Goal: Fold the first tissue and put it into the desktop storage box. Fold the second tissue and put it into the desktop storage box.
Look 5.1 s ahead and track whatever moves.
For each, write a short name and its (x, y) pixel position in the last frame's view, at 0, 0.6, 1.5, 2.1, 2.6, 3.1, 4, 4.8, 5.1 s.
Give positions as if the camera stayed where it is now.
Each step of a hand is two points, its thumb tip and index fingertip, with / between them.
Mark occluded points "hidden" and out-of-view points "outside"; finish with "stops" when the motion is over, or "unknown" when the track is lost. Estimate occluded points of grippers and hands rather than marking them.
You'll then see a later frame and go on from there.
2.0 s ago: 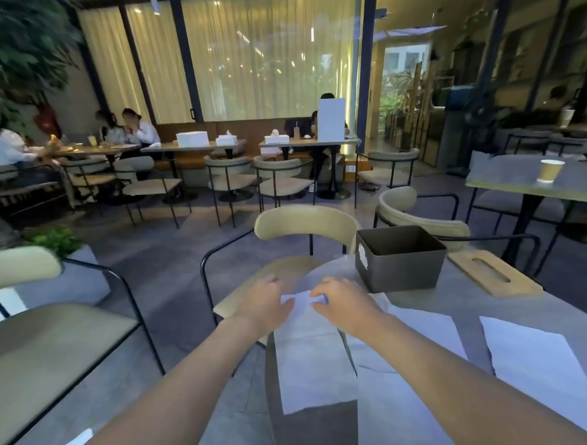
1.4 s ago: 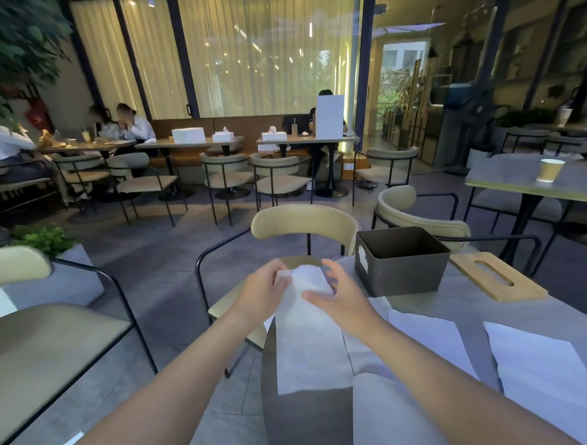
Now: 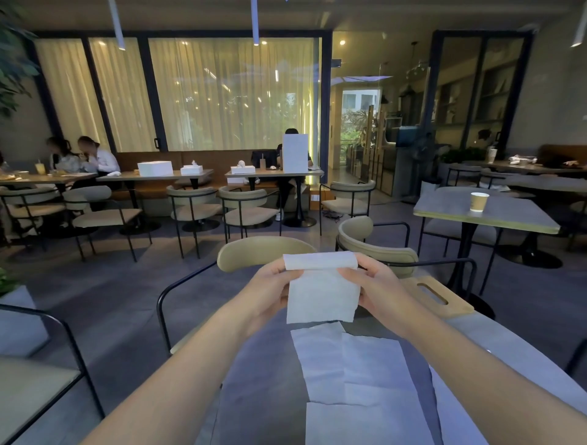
white paper tissue: (322, 289) (332, 276) (344, 282) (344, 282) (344, 282) hidden hidden hidden hidden
white paper tissue: (320, 362) (320, 362) (320, 362) (322, 367) (314, 358) (300, 295) (329, 295) (335, 278) (350, 269)
left hand: (303, 273)/(315, 264) (298, 264)/(313, 265) (324, 263)/(320, 276) (299, 333)/(298, 339) (292, 318)/(300, 325) (281, 249)/(284, 245) (308, 270)/(317, 274) (303, 265)/(319, 265) (328, 269)/(334, 269)
right hand: (340, 270)/(329, 258) (347, 272)/(339, 272) (356, 260)/(356, 268) (332, 335)/(333, 343) (314, 320)/(312, 313) (313, 290)/(311, 290) (342, 270)/(333, 271) (358, 272)/(349, 271) (368, 262)/(361, 263)

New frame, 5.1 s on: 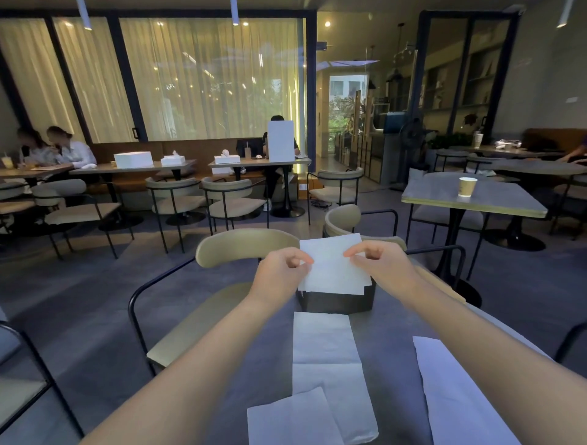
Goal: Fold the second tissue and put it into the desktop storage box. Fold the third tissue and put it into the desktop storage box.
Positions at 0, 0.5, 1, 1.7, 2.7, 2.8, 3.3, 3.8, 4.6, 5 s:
white paper tissue: (332, 265) (337, 266) (329, 280) hidden hidden hidden hidden hidden hidden hidden
white paper tissue: (330, 364) (330, 364) (330, 364) (332, 368) (329, 322) (328, 325) (329, 314) (335, 289) (338, 268) hidden
left hand: (307, 265)/(314, 265) (315, 265)/(312, 285) (297, 275)/(293, 297) (297, 336)/(303, 342) (310, 299)/(315, 305) (307, 297)/(314, 299) (290, 300)/(302, 298) (308, 277)/(314, 277) (320, 262)/(316, 276) (336, 263)/(332, 272)
right hand: (353, 256)/(345, 257) (354, 262)/(347, 266) (349, 270)/(347, 278) (348, 339)/(350, 346) (340, 293)/(334, 294) (344, 293)/(336, 291) (366, 288)/(353, 294) (352, 275)/(346, 275) (351, 262)/(344, 268) (373, 258)/(368, 261)

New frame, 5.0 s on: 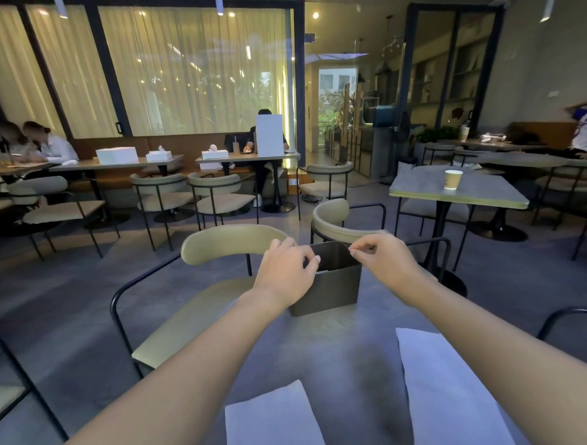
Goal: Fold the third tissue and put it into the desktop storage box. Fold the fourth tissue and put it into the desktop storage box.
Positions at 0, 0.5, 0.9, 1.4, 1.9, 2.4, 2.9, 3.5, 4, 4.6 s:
white paper tissue: (445, 390) (445, 390) (442, 397) (400, 361) (350, 346) (351, 325) (338, 319) (321, 262) (311, 260) (300, 275)
left hand: (318, 257)/(315, 266) (392, 319)/(388, 327) (413, 349)/(415, 338) (377, 308)/(382, 315) (327, 299)/(314, 322) (322, 309)/(333, 304) (295, 304)/(312, 302) (295, 259)/(303, 259) (295, 254)/(298, 264) (269, 304)/(264, 325)
right hand: (357, 251)/(351, 254) (434, 318)/(434, 331) (459, 358)/(456, 368) (414, 331)/(410, 320) (366, 310)/(356, 310) (368, 303)/(355, 294) (356, 298)/(349, 299) (341, 246)/(335, 246) (331, 248)/(327, 252) (305, 311)/(304, 320)

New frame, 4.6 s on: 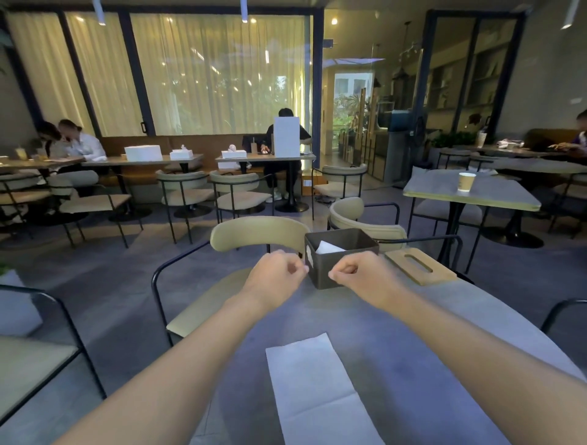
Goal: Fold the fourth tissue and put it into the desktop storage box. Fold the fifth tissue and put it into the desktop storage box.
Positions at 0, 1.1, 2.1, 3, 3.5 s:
white paper tissue: (316, 396) (317, 352) (338, 294) (338, 247) (334, 249)
left hand: (304, 269)/(298, 286) (286, 307)/(285, 316) (322, 291)/(337, 286) (318, 245)/(326, 246) (320, 238)/(321, 246)
right hand: (332, 276)/(332, 284) (314, 330)/(319, 325) (362, 286)/(347, 282) (356, 232)/(350, 233) (349, 231)/(347, 238)

